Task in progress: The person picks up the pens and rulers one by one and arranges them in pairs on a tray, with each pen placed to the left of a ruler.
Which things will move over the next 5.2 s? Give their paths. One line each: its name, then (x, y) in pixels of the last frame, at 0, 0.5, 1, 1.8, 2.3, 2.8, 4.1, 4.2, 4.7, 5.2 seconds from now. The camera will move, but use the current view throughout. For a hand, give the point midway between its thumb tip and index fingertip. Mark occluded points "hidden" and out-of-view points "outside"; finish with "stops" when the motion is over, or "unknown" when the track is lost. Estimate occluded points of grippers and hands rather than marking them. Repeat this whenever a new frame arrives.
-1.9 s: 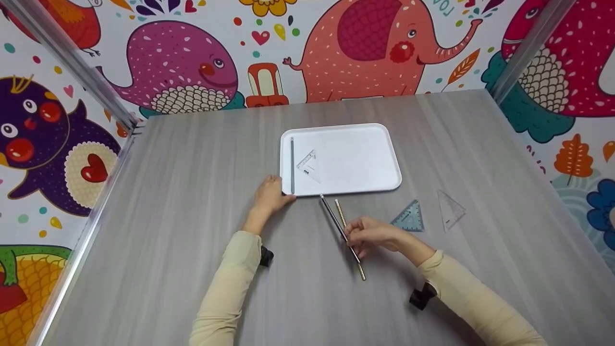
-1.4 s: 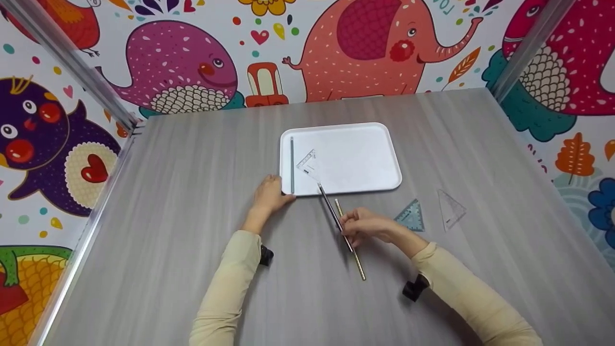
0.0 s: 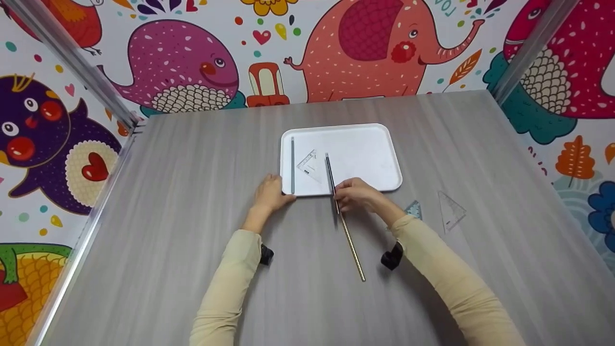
black pencil: (332, 185) (330, 176) (331, 170) (330, 165) (329, 162) (331, 162) (325, 165) stops
right hand: (334, 201) (332, 192) (332, 186) (330, 180) (329, 179) (331, 177) (327, 178) (327, 179) (328, 172) (331, 169)

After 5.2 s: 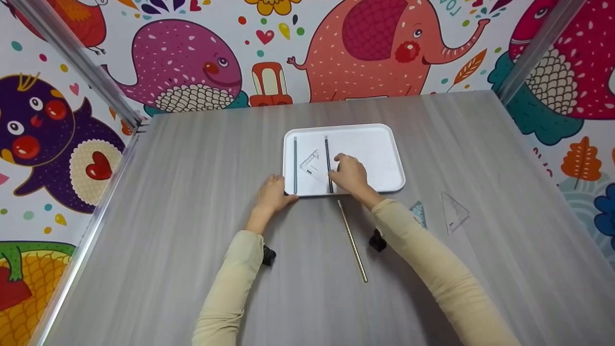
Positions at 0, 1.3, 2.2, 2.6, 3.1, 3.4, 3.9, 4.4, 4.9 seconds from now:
blue triangle ruler: (418, 214) (418, 214) (418, 214) (418, 214) (418, 214) (410, 218) (409, 220) stops
right hand: (333, 169) (342, 191) (365, 209) (375, 210) (399, 210) (410, 214) (410, 225) (410, 222) (409, 220)

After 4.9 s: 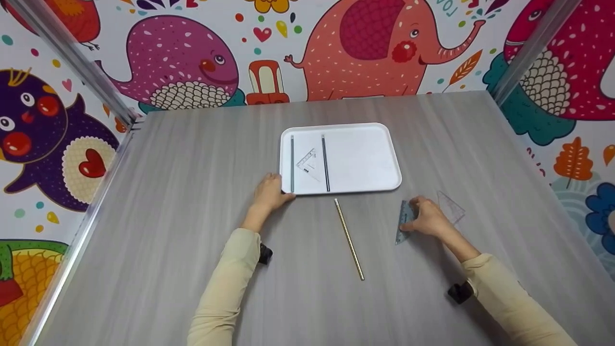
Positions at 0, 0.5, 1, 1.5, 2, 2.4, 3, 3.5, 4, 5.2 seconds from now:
blue triangle ruler: (405, 220) (397, 226) (388, 225) (376, 213) (364, 197) (357, 181) (351, 170) (346, 164) (344, 160) (338, 161)
right hand: (405, 219) (402, 222) (393, 218) (381, 203) (370, 187) (363, 173) (360, 164) (357, 161) (354, 157) (347, 159)

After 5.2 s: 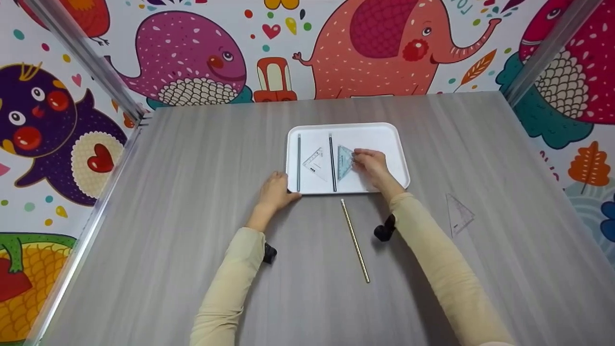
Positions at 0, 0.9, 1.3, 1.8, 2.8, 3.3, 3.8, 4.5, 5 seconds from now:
right hand: (355, 159) (358, 160) (358, 159) (372, 170) (373, 214) (366, 231) (355, 248) (367, 255) (369, 254)

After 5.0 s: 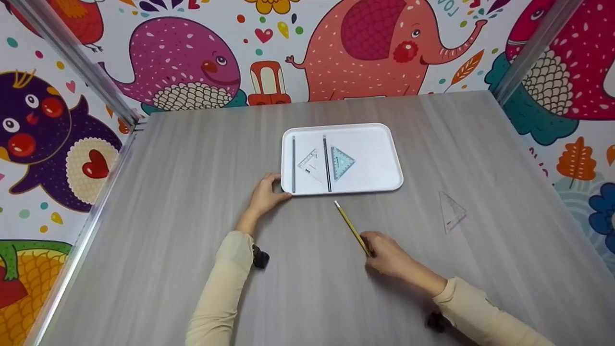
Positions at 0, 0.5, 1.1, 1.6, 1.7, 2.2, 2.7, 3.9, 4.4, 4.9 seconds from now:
yellow pencil: (357, 236) (351, 244) (355, 214) (359, 196) (359, 196) (359, 182) (361, 171) (369, 158) (364, 158) (360, 159)
right hand: (364, 253) (358, 263) (360, 236) (363, 218) (363, 216) (363, 202) (363, 191) (371, 176) (366, 174) (358, 174)

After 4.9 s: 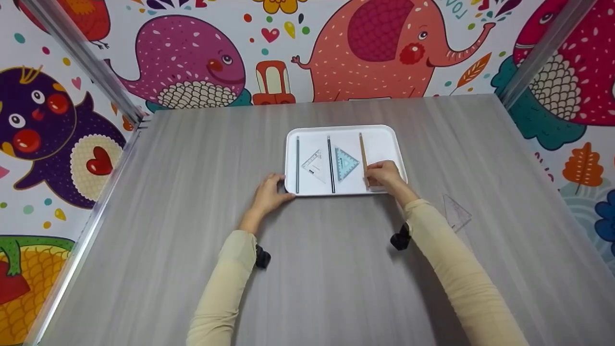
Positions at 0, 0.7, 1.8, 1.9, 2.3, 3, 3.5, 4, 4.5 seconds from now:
right hand: (362, 176) (367, 176) (372, 172) (374, 174) (376, 181) (404, 193) (433, 202) (445, 214) (454, 220)

